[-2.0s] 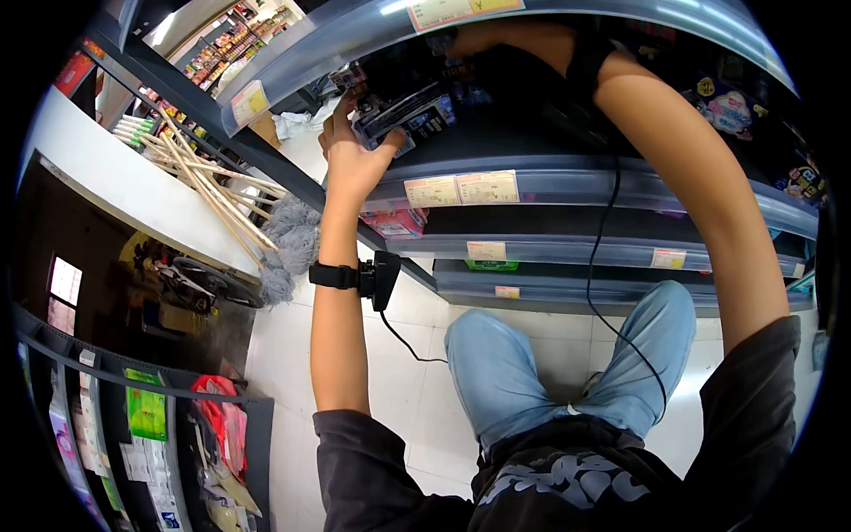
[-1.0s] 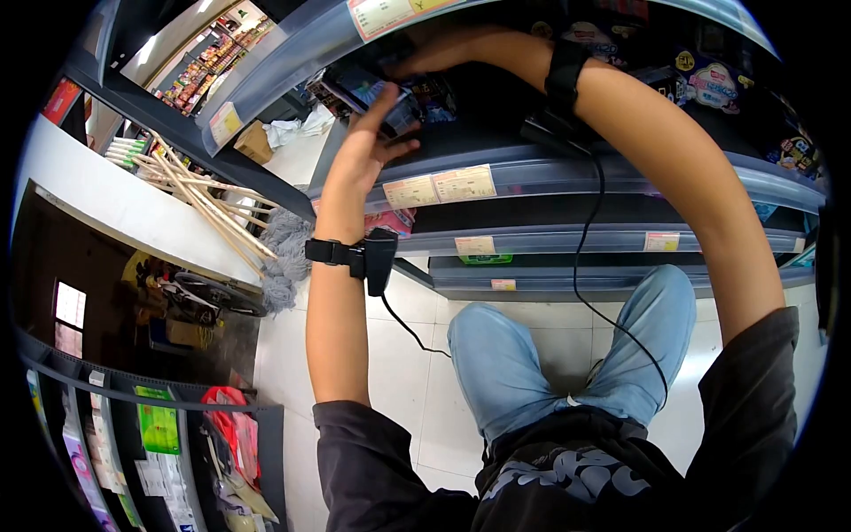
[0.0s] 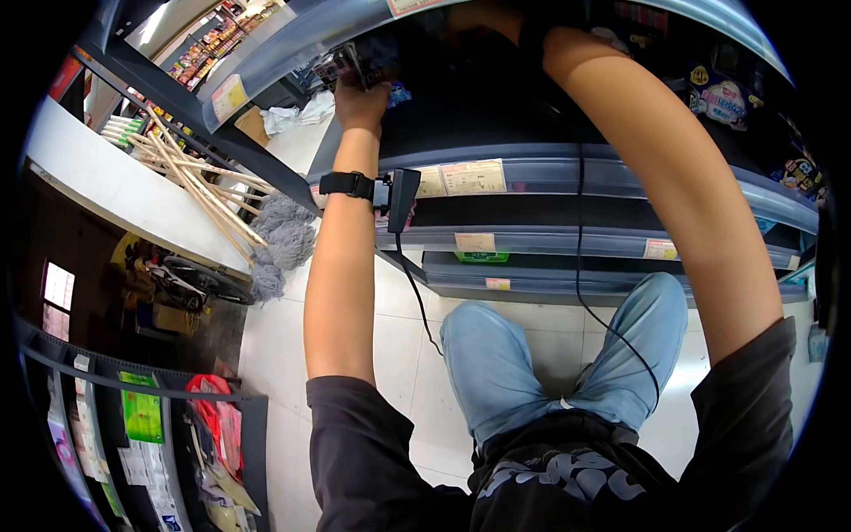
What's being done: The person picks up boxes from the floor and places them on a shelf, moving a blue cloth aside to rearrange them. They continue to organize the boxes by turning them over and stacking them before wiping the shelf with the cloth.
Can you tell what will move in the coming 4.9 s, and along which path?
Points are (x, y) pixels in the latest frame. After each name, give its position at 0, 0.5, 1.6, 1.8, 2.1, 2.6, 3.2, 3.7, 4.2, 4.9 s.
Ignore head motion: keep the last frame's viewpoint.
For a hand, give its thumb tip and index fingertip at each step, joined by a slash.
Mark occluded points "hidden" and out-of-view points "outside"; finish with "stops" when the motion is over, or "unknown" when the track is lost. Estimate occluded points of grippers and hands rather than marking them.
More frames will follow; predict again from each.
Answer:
black and pink sanitary pad pack: hidden hidden hidden hidden (674, 38) (596, 114) (323, 108) (334, 94) stops
left hand: (392, 76)/(365, 57) (407, 57)/(355, 55) (544, 94)/(498, 56) (552, 94)/(514, 62) (537, 96)/(503, 74) (579, 110)/(533, 75) (302, 107)/(291, 86) (335, 82)/(295, 68) (362, 101)/(316, 84) (581, 117)/(524, 61)
right hand: (442, 34)/(446, 26) (422, 25)/(426, 11) (615, 5)/outside (627, 6)/outside (690, 53)/(699, 30) (584, 179)/(641, 121) (592, 163)/(587, 130) (606, 159)/(598, 133) (608, 158)/(600, 135) (688, 115)/(670, 74)

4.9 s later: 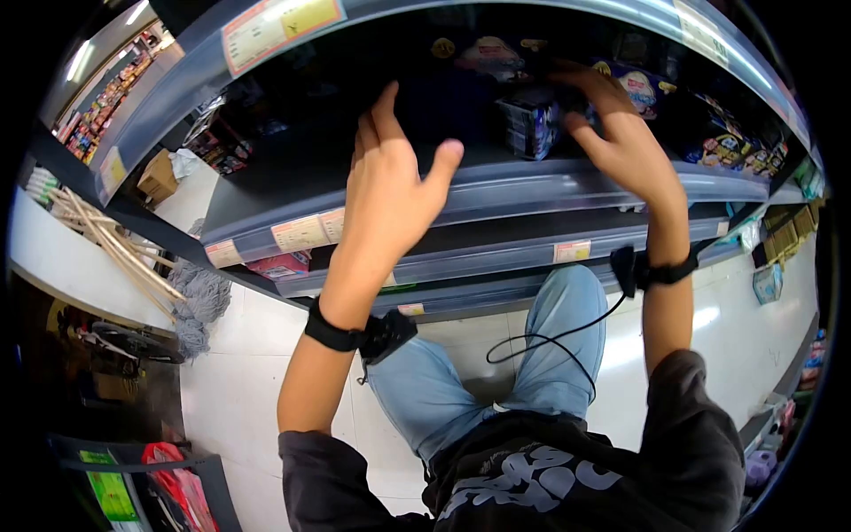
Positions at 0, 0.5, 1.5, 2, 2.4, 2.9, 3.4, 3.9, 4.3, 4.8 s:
black and blue sanitary pad pack: (535, 121) (551, 99) (317, 151) (311, 154) (313, 157) (308, 159) (298, 137) (288, 86) hidden hidden
left hand: (455, 143)/(393, 90) (447, 122)/(421, 83) (309, 172)/(275, 140) (285, 169)/(257, 144) (285, 176)/(265, 155) (286, 177)/(265, 159) (298, 172)/(262, 139) (332, 96)/(274, 85) (326, 75)/(285, 72) (372, 74)/(359, 75)
right hand: (582, 118)/(560, 78) (584, 125)/(572, 65) (350, 155)/(335, 85) (364, 142)/(364, 100) (369, 147)/(364, 108) (366, 147)/(359, 109) (356, 153)/(340, 92) (366, 126)/(356, 83) (455, 42)/(483, 4) (463, 20)/(453, 0)

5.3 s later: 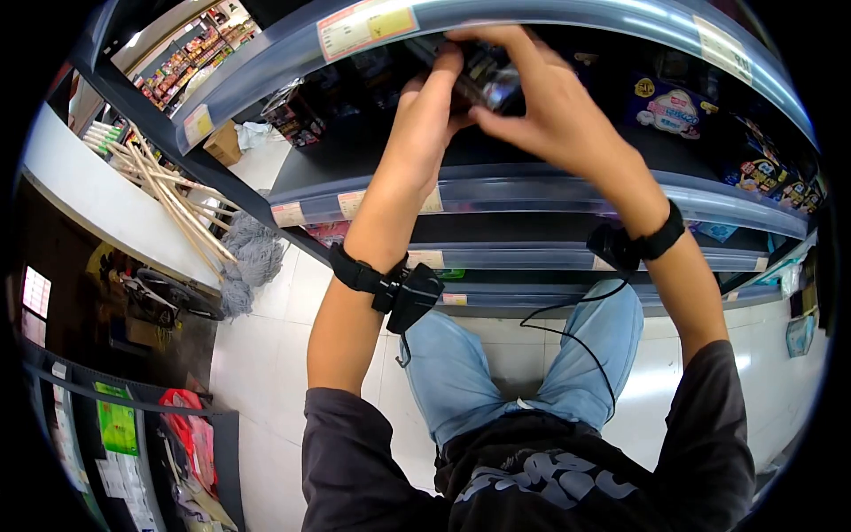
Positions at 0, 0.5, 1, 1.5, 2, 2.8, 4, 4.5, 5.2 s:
black and blue sanitary pad pack: (476, 74) (339, 131) (413, 118) (408, 119) (402, 100) (336, 113) (348, 102) (323, 114) (336, 107)
black and blue sanitary pad pack: hidden hidden hidden hidden hidden (685, 116) (631, 195) (601, 219) (562, 260)
black and blue sanitary pad pack: hidden hidden hidden hidden hidden hidden (557, 187) (536, 234) (500, 280)
left hand: (444, 48)/(473, 59) (332, 138)/(335, 127) (424, 141)/(381, 115) (371, 114)/(367, 100) (405, 120)/(381, 84) (345, 116)/(323, 107) (355, 123)/(335, 106) (343, 139)/(302, 131) (344, 125)/(323, 133)
right hand: (483, 107)/(462, 28) (592, 129)/(586, 92) (541, 170)/(527, 128) (685, 89)/(715, 70) (651, 63)/(680, 38) (696, 148)/(725, 117) (685, 255)/(617, 193) (648, 255)/(576, 221) (619, 286)/(542, 260)

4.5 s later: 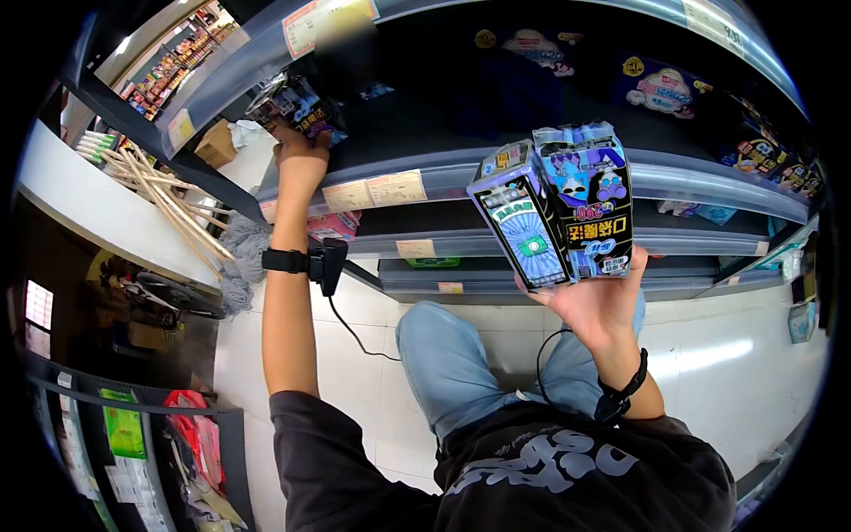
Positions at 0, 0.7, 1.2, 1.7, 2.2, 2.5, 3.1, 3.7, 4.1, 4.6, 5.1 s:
black and blue sanitary pad pack: (306, 109) (320, 102) (309, 98) (296, 94) stops
black and blue sanitary pad pack: (589, 202) (547, 244) (559, 235) (578, 230) (593, 232) (584, 231) (484, 327) (452, 324) (426, 311) (296, 185) (342, 83)
black and blue sanitary pad pack: (520, 219) (484, 269) (501, 258) (520, 253) (536, 256) (536, 257) hidden hidden (475, 296) (484, 144) (492, 149)
left hand: (326, 132)/(285, 127) (328, 118)/(307, 128) (370, 90)/(363, 77) (390, 78)/(375, 79) (354, 123)/(340, 106) (346, 118)/(335, 105) (496, 356)/(471, 312) (477, 364)/(459, 330) (432, 356)/(417, 326) (332, 198)/(308, 182) (360, 107)/(333, 111)
right hand: (640, 239)/(563, 205) (609, 272)/(529, 246) (617, 271)/(545, 241) (626, 266)/(558, 238) (646, 273)/(576, 232) (638, 275)/(571, 234) (539, 322)/(529, 309) (486, 327)/(481, 310) (491, 346)/(451, 253) (488, 132)/(500, 65) (500, 137)/(501, 75)

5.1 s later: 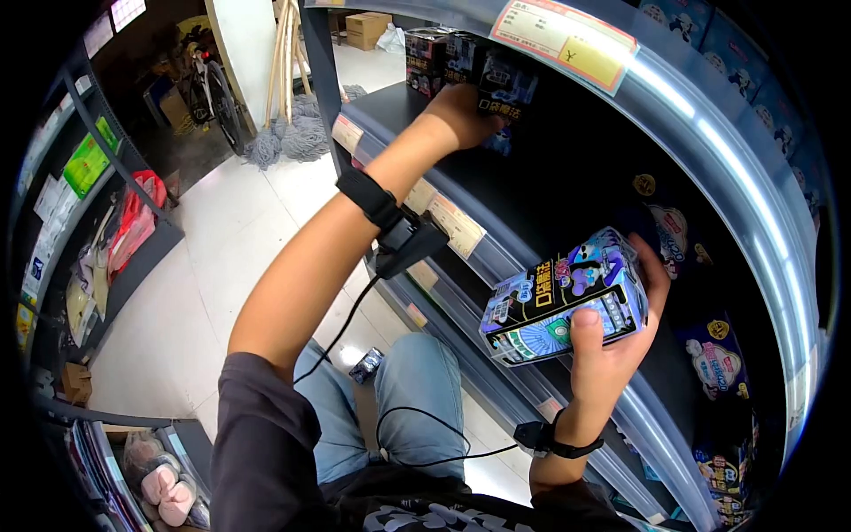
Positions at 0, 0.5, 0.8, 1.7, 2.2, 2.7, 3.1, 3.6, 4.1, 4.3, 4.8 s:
black and blue sanitary pad pack: (562, 298) (565, 294) (569, 288) (371, 149) (420, 114) (428, 121) (426, 120) (431, 123) (403, 80) (415, 94) (430, 90)
black and blue sanitary pad pack: hidden hidden hidden hidden hidden hidden hidden hidden outside (640, 497) (494, 436)
left hand: (498, 127)/(474, 105) (508, 119)/(473, 79) (540, 171)/(520, 140) (379, 194)/(346, 126) (374, 116)/(417, 71) (411, 83)/(403, 81) (418, 88)/(412, 83) (414, 96)/(404, 80) (405, 70)/(393, 29) (418, 89)/(396, 47) (428, 79)/(433, 65)
right hand: (582, 307)/(634, 242) (581, 303)/(636, 240) (588, 300)/(647, 238) (632, 404)/(667, 352) (720, 445)/(739, 421) unknown

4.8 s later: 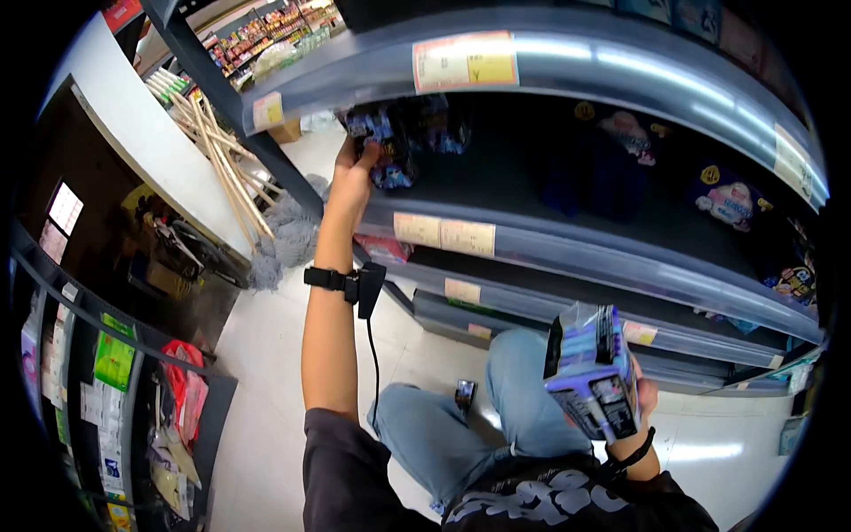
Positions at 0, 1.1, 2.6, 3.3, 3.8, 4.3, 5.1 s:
black and blue sanitary pad pack: (382, 146) (379, 123) (376, 133) (376, 133) hidden hidden hidden
black and blue sanitary pad pack: (593, 372) (513, 208) (452, 136) (408, 123) (384, 146) stops
left hand: (375, 139)/(370, 126) (389, 140)/(378, 144) (451, 181)/(427, 159) (437, 157)/(363, 134) (420, 200)/(367, 183) (437, 360)/(442, 361) (445, 376)/(446, 377)
right hand: (648, 384)/(596, 335) (560, 185)/(471, 204) (440, 124)/(454, 86) (436, 148)/(417, 87) (638, 263)/(668, 202) unknown

